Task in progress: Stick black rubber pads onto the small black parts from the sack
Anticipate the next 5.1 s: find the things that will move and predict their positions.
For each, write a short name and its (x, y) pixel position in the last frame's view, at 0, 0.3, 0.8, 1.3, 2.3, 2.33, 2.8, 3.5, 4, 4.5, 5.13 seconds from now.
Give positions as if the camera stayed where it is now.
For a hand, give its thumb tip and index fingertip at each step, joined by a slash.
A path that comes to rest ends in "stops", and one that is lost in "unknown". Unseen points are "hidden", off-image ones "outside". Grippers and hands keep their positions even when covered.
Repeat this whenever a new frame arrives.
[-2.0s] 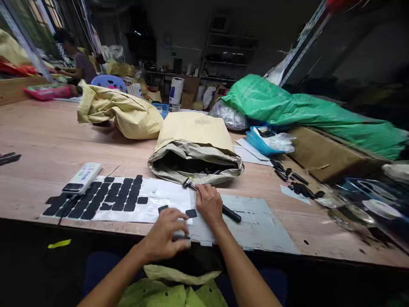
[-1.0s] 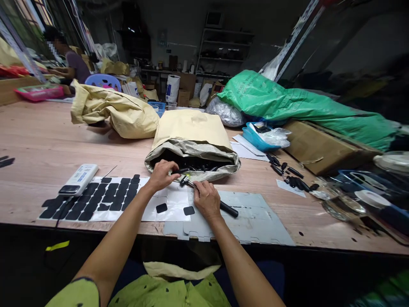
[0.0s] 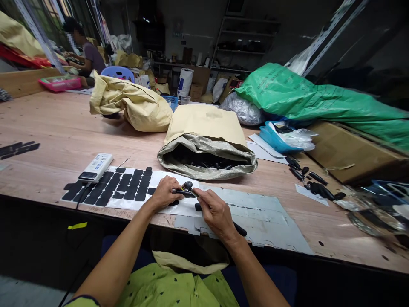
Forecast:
small hammer with black handle: (214, 210) (215, 210) (223, 203) (222, 191) (222, 191) (222, 191) (222, 193) (222, 191) (222, 194) (218, 216) (222, 217)
small oblong black part: hidden hidden hidden hidden hidden hidden hidden (188, 173) (187, 197) stops
left hand: (184, 196)/(183, 195) (183, 196)/(185, 193) (183, 196)/(184, 192) (185, 196)/(184, 195) (192, 253)/(187, 243) (192, 255)/(188, 244) (192, 187)/(191, 190) (190, 175)/(190, 172) (188, 200)/(188, 194) stops
right hand: (200, 199)/(193, 188) (202, 198)/(194, 188) (210, 191)/(203, 183) (209, 183)/(205, 178) (209, 182)/(206, 178) (208, 182)/(206, 178) (207, 183)/(206, 179) (207, 183)/(206, 179) (209, 184)/(206, 180) (206, 203)/(199, 191) (210, 203)/(203, 193)

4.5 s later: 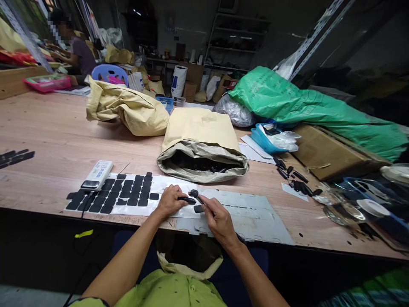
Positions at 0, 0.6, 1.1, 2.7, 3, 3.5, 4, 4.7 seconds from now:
small hammer with black handle: (216, 217) (219, 218) (224, 199) stops
left hand: (186, 202)/(189, 198) (186, 202)/(189, 199) (187, 201)/(187, 200) (217, 263)/(205, 265) (208, 277)/(219, 253) (177, 270)/(178, 269) (184, 277)/(188, 282) (194, 165)/(190, 166)
right hand: (205, 206)/(198, 196) (209, 205)/(202, 197) (212, 189)/(209, 183) stops

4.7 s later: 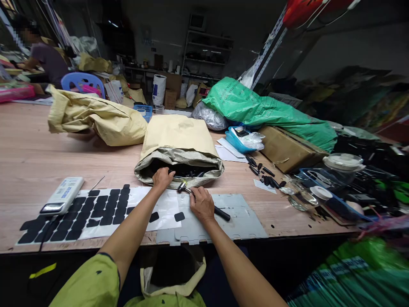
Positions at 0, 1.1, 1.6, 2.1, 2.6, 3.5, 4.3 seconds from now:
small hammer with black handle: (204, 202) (204, 203) (193, 227) (195, 230) (206, 203) stops
left hand: (174, 172)/(170, 173) (168, 210)/(168, 206) (167, 210)/(168, 207) (167, 211)/(169, 207) (163, 202)/(162, 208) (164, 207)/(161, 211) (164, 207)/(161, 210)
right hand: (192, 194)/(191, 189) (192, 194)/(190, 192) (179, 216)/(174, 206) (182, 217)/(176, 208) (193, 192)/(190, 187) stops

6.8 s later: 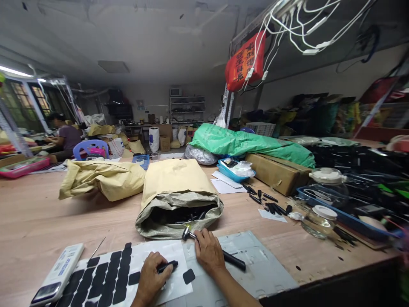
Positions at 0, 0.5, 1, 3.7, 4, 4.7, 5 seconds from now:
right hand: (198, 239)/(196, 236) (198, 239)/(196, 235) (198, 241)/(196, 236) (209, 279)/(211, 270) outside outside (223, 261)/(221, 251)

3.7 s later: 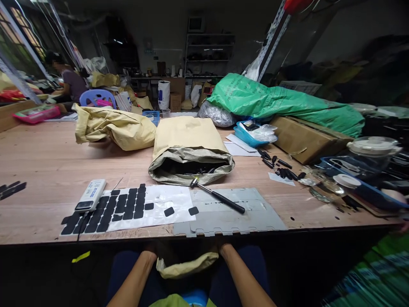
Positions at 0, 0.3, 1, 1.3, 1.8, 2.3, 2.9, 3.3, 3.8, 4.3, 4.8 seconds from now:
small hammer with black handle: (217, 196) (217, 196) (217, 196) (217, 195) (217, 196) (218, 197) (208, 228) (209, 229) (221, 209) (221, 201) (222, 201)
right hand: (210, 214)/(212, 209) (232, 237)/(230, 234) (232, 245)/(234, 249) (226, 204)/(224, 197) (216, 196)/(215, 190) (215, 196)/(216, 193) (207, 230)/(201, 217) (206, 231)/(200, 217) (219, 211)/(217, 203) (219, 200)/(216, 194) (219, 200)/(217, 194)

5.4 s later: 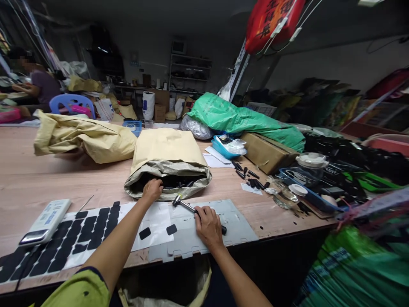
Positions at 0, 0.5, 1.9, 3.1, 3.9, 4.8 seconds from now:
small hammer with black handle: (199, 215) (200, 214) (178, 244) (193, 212) stops
small oblong black part: hidden (161, 189) (156, 223) (157, 225) hidden hidden
left hand: (162, 186)/(163, 185) (158, 194)/(159, 192) (158, 227)/(157, 225) (156, 226)/(156, 224) (171, 298)/(179, 282) (163, 194)/(163, 192)
right hand: (198, 214)/(196, 208) (198, 214)/(196, 208) (178, 241)/(176, 236) (191, 211)/(191, 207) stops

